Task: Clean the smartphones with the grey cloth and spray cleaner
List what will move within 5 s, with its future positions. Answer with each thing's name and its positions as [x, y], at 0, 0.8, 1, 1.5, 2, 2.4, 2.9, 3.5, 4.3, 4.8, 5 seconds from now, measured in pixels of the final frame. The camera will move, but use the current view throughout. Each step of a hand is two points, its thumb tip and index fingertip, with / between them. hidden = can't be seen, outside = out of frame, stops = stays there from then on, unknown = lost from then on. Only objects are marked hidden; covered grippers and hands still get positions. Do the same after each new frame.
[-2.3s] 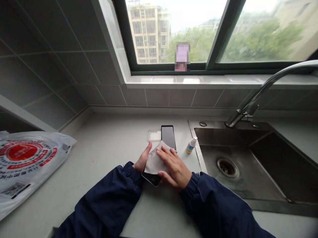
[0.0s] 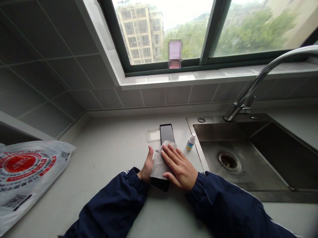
black smartphone with light rim: [163, 171] [163, 165] [162, 162] [160, 159] [162, 162] [163, 172] [164, 173] [164, 172] [163, 172] [161, 169] [161, 165]
grey cloth: [163, 161] [161, 166] [161, 172] [157, 171] [160, 168] [164, 160] [164, 159] [165, 158] [165, 158] [164, 160] [162, 163]
left hand: [152, 146]/[171, 145] [149, 146]/[172, 148] [147, 145]/[172, 151] [142, 144]/[167, 149] [147, 145]/[170, 148] [149, 146]/[173, 145] [151, 146]/[173, 146] [153, 146]/[173, 145] [152, 146]/[172, 144] [149, 145]/[171, 147] [146, 145]/[171, 148]
right hand: [163, 175]/[161, 152] [159, 185]/[156, 159] [157, 193]/[153, 164] [158, 203]/[150, 176] [160, 182]/[155, 161] [165, 169]/[162, 151] [164, 172]/[162, 152] [164, 170]/[162, 150] [164, 170]/[163, 149] [159, 181]/[156, 159] [157, 189]/[153, 165]

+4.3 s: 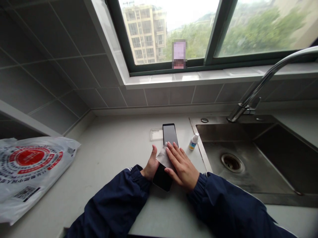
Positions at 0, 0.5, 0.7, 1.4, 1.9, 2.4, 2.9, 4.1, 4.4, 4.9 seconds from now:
black smartphone with light rim: [166, 171] [164, 167] [164, 163] [161, 156] [161, 156] [164, 167] [166, 170] [158, 157] stops
grey cloth: [168, 157] [167, 158] [166, 162] [161, 164] [161, 164] [166, 158] [168, 156] [164, 161] [160, 161] [161, 163]
left hand: [156, 144]/[175, 143] [152, 144]/[174, 146] [150, 143]/[174, 147] [144, 142]/[166, 142] [144, 143]/[168, 142] [152, 144]/[174, 146] [155, 145]/[174, 142] [143, 140]/[165, 139] stops
right hand: [167, 168]/[166, 148] [162, 179]/[159, 157] [160, 186]/[156, 163] [159, 196]/[152, 173] [160, 193]/[152, 172] [163, 178]/[159, 157] [168, 166]/[167, 147] [164, 182]/[157, 164] [161, 194]/[153, 174] [160, 195]/[152, 173]

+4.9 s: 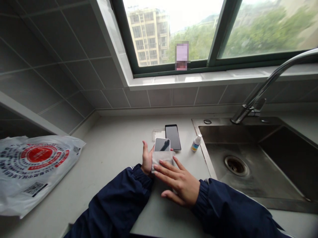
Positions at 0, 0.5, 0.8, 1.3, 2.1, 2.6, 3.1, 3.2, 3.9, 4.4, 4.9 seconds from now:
black smartphone with light rim: [161, 156] [165, 160] [167, 168] [167, 171] [168, 174] [166, 172] [165, 162] [164, 161] [164, 159] [167, 169] [164, 165]
grey cloth: [162, 163] [165, 164] [167, 158] [170, 156] [171, 161] [170, 161] [165, 168] [164, 168] [164, 168] [170, 159] [170, 157]
left hand: [144, 141]/[166, 142] [149, 143]/[174, 146] [153, 144]/[176, 146] [156, 144]/[177, 144] [157, 144]/[178, 148] [156, 143]/[177, 148] [151, 142]/[176, 147] [149, 143]/[174, 146] [145, 142]/[167, 140] [152, 143]/[173, 145] [149, 140]/[170, 140]
right hand: [162, 196]/[154, 173] [163, 185]/[157, 164] [166, 174]/[162, 155] [169, 169]/[167, 149] [171, 169]/[166, 152] [167, 179]/[162, 157] [162, 195]/[156, 167] [161, 200]/[154, 170] [159, 200]/[151, 175] [167, 173]/[162, 156] [171, 169]/[166, 152]

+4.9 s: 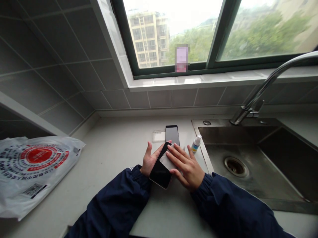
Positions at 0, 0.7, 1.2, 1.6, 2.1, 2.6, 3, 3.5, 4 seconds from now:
black smartphone with light rim: [164, 165] [160, 158] [163, 159] [168, 168] [167, 170] [167, 172] [167, 172] [167, 172] [167, 162]
grey cloth: [170, 157] [165, 169] [166, 170] [169, 162] [169, 160] [170, 161] [171, 160] [171, 162] [162, 174]
left hand: [150, 141]/[171, 140] [145, 140]/[164, 139] [148, 141]/[167, 141] [156, 144]/[174, 146] [157, 143]/[176, 146] [160, 144]/[175, 145] [161, 144]/[177, 146] [159, 144]/[176, 146] [152, 143]/[173, 144]
right hand: [172, 169]/[167, 152] [163, 198]/[156, 173] [161, 196]/[154, 172] [167, 180]/[162, 158] [169, 174]/[164, 156] [168, 173]/[164, 154] [169, 172]/[165, 154] [168, 175]/[164, 156] [166, 197]/[159, 173]

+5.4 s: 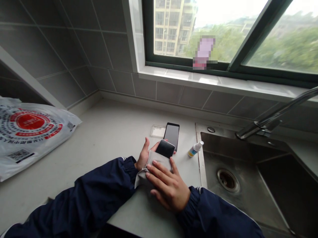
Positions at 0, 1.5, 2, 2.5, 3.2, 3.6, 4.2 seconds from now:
black smartphone with light rim: [158, 159] [158, 159] [161, 164] [159, 170] [157, 167] [155, 167] [155, 173]
grey cloth: [153, 170] [159, 166] [159, 167] [166, 158] [167, 159] [167, 160] [170, 163]
left hand: [147, 137]/[168, 141] [147, 138]/[166, 139] [149, 138]/[170, 143] [156, 143]/[176, 145] [153, 139]/[173, 143] [152, 138]/[175, 147] [157, 142]/[179, 166]
right hand: [153, 190]/[146, 175] [159, 180]/[155, 163] [161, 178]/[156, 163] [169, 168]/[171, 150] [173, 166]/[172, 150] [178, 167]/[174, 152] [182, 168]/[175, 151]

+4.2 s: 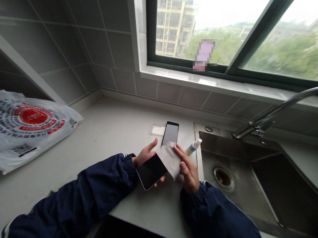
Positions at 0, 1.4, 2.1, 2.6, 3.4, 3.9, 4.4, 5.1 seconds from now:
black smartphone with light rim: [156, 168] [156, 166] [156, 162] [156, 158] [159, 157] stops
grey cloth: [170, 158] [172, 159] [170, 157] [170, 152] [165, 162] [162, 162] [162, 161] [158, 162]
left hand: [158, 139]/[178, 162] [157, 138]/[175, 148] [154, 136]/[172, 141] [153, 135]/[169, 138] [155, 136]/[172, 140] [154, 136]/[171, 142] [155, 137]/[172, 143] [150, 134]/[170, 142]
right hand: [181, 163]/[175, 148] [189, 157]/[179, 150] [183, 161]/[176, 150] [172, 167]/[167, 154] [162, 183]/[157, 171] [163, 176]/[158, 166] [162, 176]/[158, 161] [154, 193]/[151, 168]

